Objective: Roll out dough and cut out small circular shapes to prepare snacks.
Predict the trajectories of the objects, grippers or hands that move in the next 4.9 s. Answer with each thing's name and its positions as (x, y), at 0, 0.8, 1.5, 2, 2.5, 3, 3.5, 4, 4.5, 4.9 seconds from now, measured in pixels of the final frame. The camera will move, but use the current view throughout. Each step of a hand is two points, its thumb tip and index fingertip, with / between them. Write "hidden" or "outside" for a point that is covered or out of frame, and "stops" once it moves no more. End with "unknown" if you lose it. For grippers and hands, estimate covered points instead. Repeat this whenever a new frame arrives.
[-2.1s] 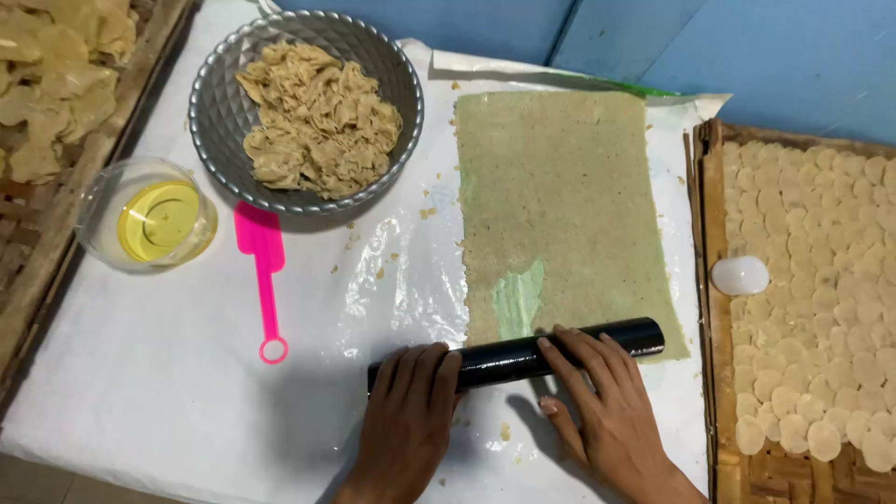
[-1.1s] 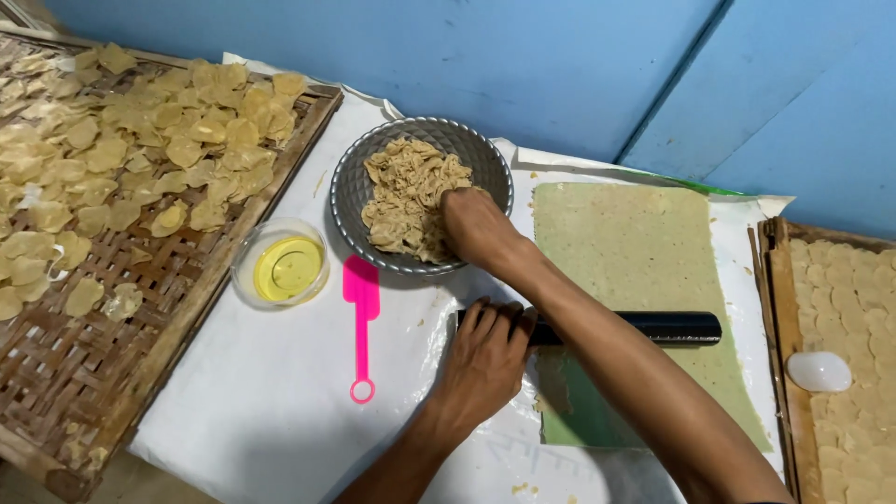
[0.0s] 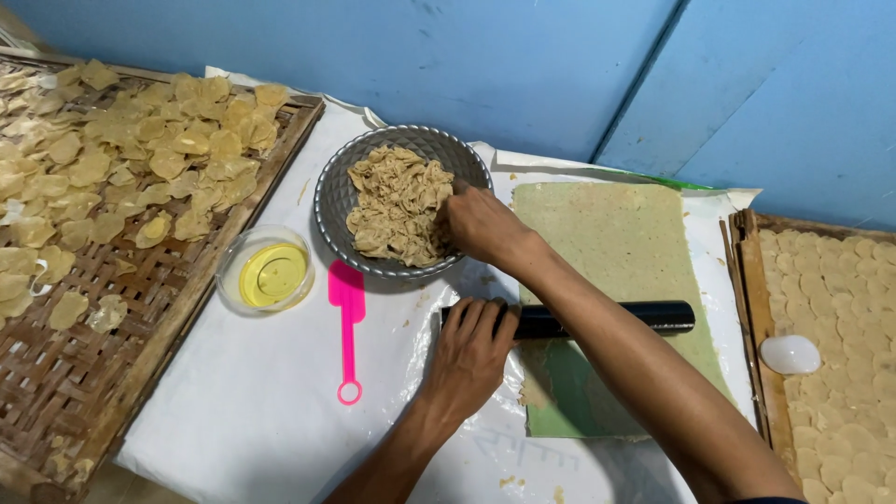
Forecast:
black rolling pin: (567, 321) (548, 296) (547, 304) (570, 326) (583, 374) (570, 379) (568, 350) (577, 385) (578, 417) (577, 466)
small lump of dough: hidden (546, 348) (536, 395) (538, 401) (544, 397) (550, 393) (556, 389) hidden hidden hidden
left hand: (510, 334)/(514, 309) (508, 317)/(498, 291) (506, 330)/(500, 299) (519, 353)/(515, 317) (529, 409)/(529, 364) (519, 410)/(524, 364) (539, 376)/(525, 317) (552, 415)/(527, 351) (548, 494)/(517, 415) (534, 490)/(521, 436)
right hand: (445, 214)/(459, 233) (556, 347)/(551, 334) (549, 415)/(539, 390) (542, 439)/(547, 390) (586, 437)/(580, 405) (579, 389)/(592, 325) (581, 307)/(588, 268) (592, 358)/(602, 311) (601, 443)/(615, 379) outside/(616, 475)

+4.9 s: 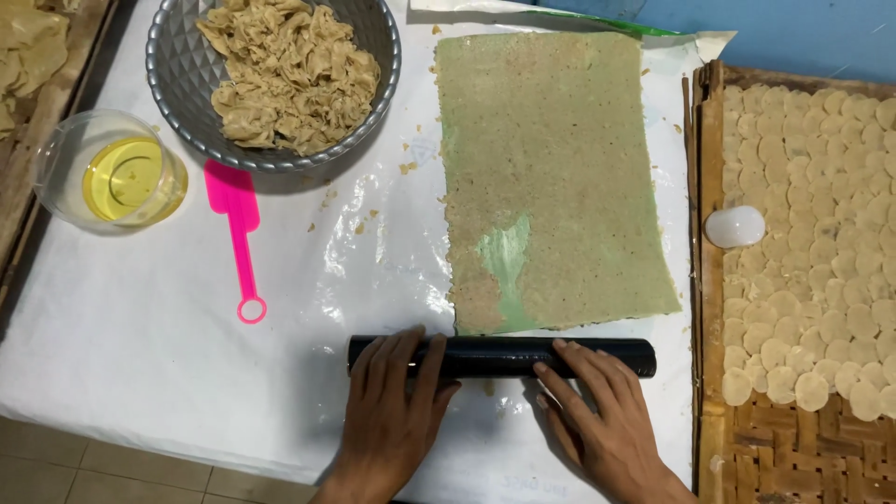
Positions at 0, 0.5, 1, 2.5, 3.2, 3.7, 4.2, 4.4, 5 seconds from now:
black rolling pin: (501, 357) (512, 320) (508, 258) (512, 233) (508, 197) (508, 230) (513, 288) (515, 248) (514, 256)
left hand: (456, 384)/(440, 336) (466, 348)/(451, 299) (462, 225)/(430, 164) (480, 212)/(451, 150) (471, 157)/(456, 116) (482, 254)/(448, 184) (451, 306)/(452, 264) (467, 276)/(446, 231) (473, 263)/(433, 206)
right hand: (540, 406)/(540, 363) (539, 335)/(539, 289) (527, 211)/(534, 155) (515, 208)/(531, 149) (500, 127)/(518, 93) (497, 242)/(521, 174) (535, 317)/(534, 269) (538, 223)/(534, 192) (497, 238)/(510, 178)

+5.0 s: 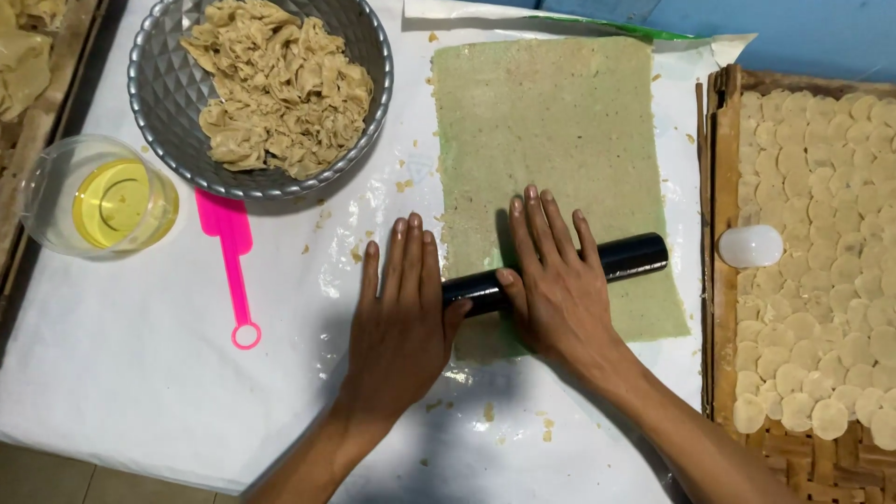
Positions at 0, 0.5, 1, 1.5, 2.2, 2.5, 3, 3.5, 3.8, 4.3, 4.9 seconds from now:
black rolling pin: (515, 284) (529, 332) (541, 387) (547, 408) (542, 316) (548, 350) (543, 396) (554, 413) stops
thin scrap of dough: hidden hidden hidden hidden hidden hidden hidden (466, 408) (495, 300) (522, 214) (517, 224)
left hand: (472, 295)/(430, 234) (482, 410)/(458, 344) (485, 449)/(455, 403) (477, 443)/(454, 403) (482, 326)/(449, 266) (495, 424)/(450, 351) (459, 429)/(430, 393) (464, 441)/(436, 437) (463, 434)/(435, 431) stops
right hand: (498, 264)/(511, 200) (532, 380)/(544, 316) (554, 422)/(562, 383) (537, 371)/(525, 343) (519, 291)/(523, 233) (531, 381)/(544, 315) (541, 418)/(544, 380) (488, 425)/(477, 405) (520, 312)/(505, 292) (526, 237)/(519, 223) (428, 324)/(444, 251)

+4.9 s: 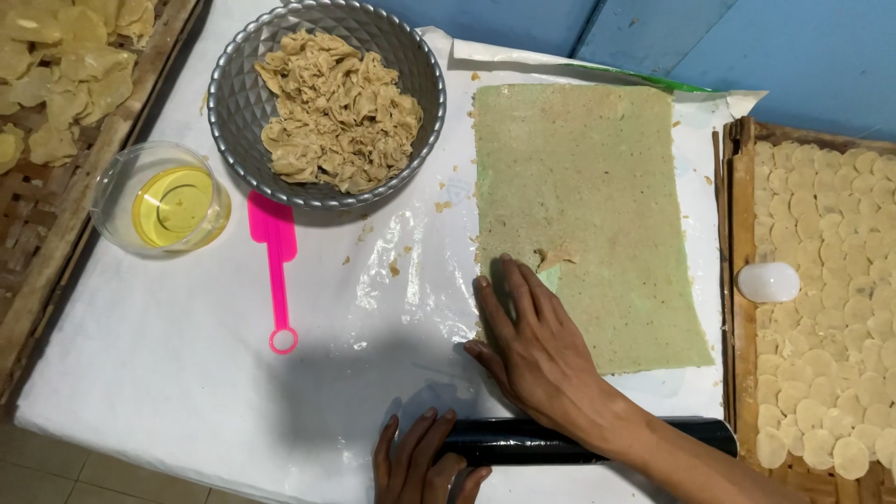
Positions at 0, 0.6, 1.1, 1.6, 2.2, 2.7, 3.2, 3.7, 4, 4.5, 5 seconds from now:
black rolling pin: (578, 440) (576, 440) (576, 437) (576, 440) (567, 432) (569, 426) (563, 421) (551, 420) (552, 420) (549, 421) (571, 435)
left hand: (489, 464)/(462, 462) (491, 465)/(466, 459) (491, 467)/(468, 453) (491, 470)/(468, 453) (487, 461)/(464, 454) (484, 458)/(460, 456) (479, 452)/(447, 449) (472, 453)/(438, 454) (474, 453)/(436, 454) (471, 452)/(438, 451) (516, 431)/(525, 409)
right hand: (466, 349)/(484, 280) (470, 370)/(480, 305) (472, 389)/(480, 328) (478, 393)/(485, 328) (456, 306)/(457, 264) (518, 250)/(521, 254) (562, 252)/(549, 241) (565, 257)/(555, 235) (577, 260)/(578, 247) (558, 261)/(557, 252) (597, 275)/(586, 252)

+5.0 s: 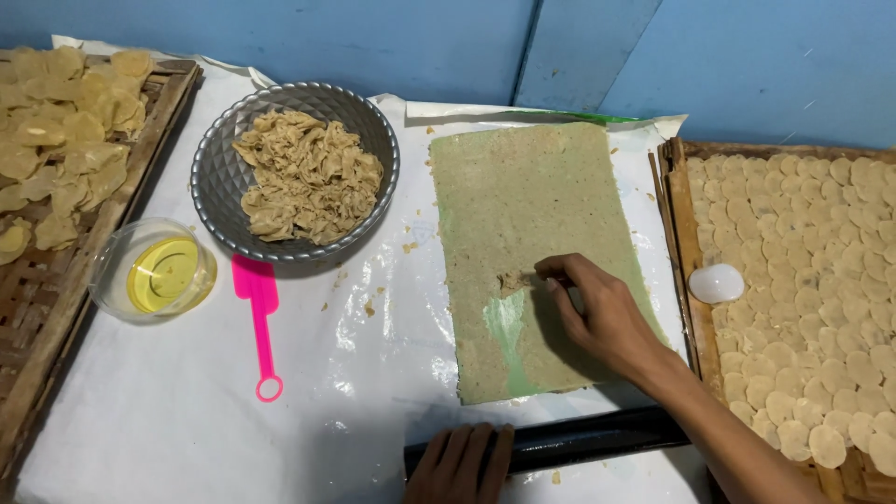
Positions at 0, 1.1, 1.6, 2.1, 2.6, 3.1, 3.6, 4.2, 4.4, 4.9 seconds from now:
black rolling pin: (552, 444) (533, 263) (530, 264) (533, 319) (529, 306) (527, 221) (531, 284) (529, 309) (521, 302) (537, 319)
left hand: (500, 446)/(505, 423) (502, 240)/(487, 197) (500, 242)/(479, 194) (492, 381)/(478, 317) (503, 341)/(477, 280) (516, 160)/(482, 127) (510, 295)/(488, 246) (502, 310)/(476, 255) (495, 290)/(464, 237) (496, 283)/(466, 235)
right hand: (553, 289)/(541, 269) (563, 238)/(570, 198) (562, 241)/(576, 197) (569, 363)/(583, 306) (563, 327)/(578, 272) (589, 142)/(599, 120) (568, 283)/(581, 234) (566, 345)/(586, 283) (519, 309)/(543, 245) (347, 209)/(350, 210)

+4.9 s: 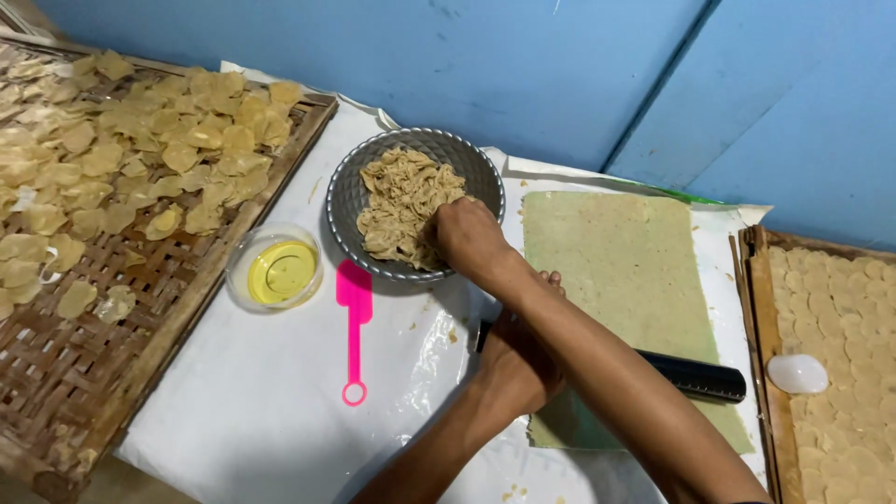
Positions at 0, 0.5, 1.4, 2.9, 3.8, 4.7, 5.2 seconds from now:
black rolling pin: (610, 363) (605, 355) (602, 350) (606, 321) (609, 324) (599, 334) (592, 334)
small lump of dough: hidden hidden (446, 194) (576, 348) (573, 344) (565, 353) hidden
left hand: (572, 322)/(547, 273) (574, 327)/(548, 289) (582, 331)/(559, 304) (582, 277)/(566, 238) (582, 291)/(563, 250) (548, 344)/(558, 305) (558, 343)/(552, 300)
right hand: (433, 237)/(435, 238) (446, 236)/(446, 236) (452, 218)/(436, 206) (584, 352)/(579, 339) (573, 360)/(574, 340) (628, 339)/(621, 317) (613, 308)/(613, 293)

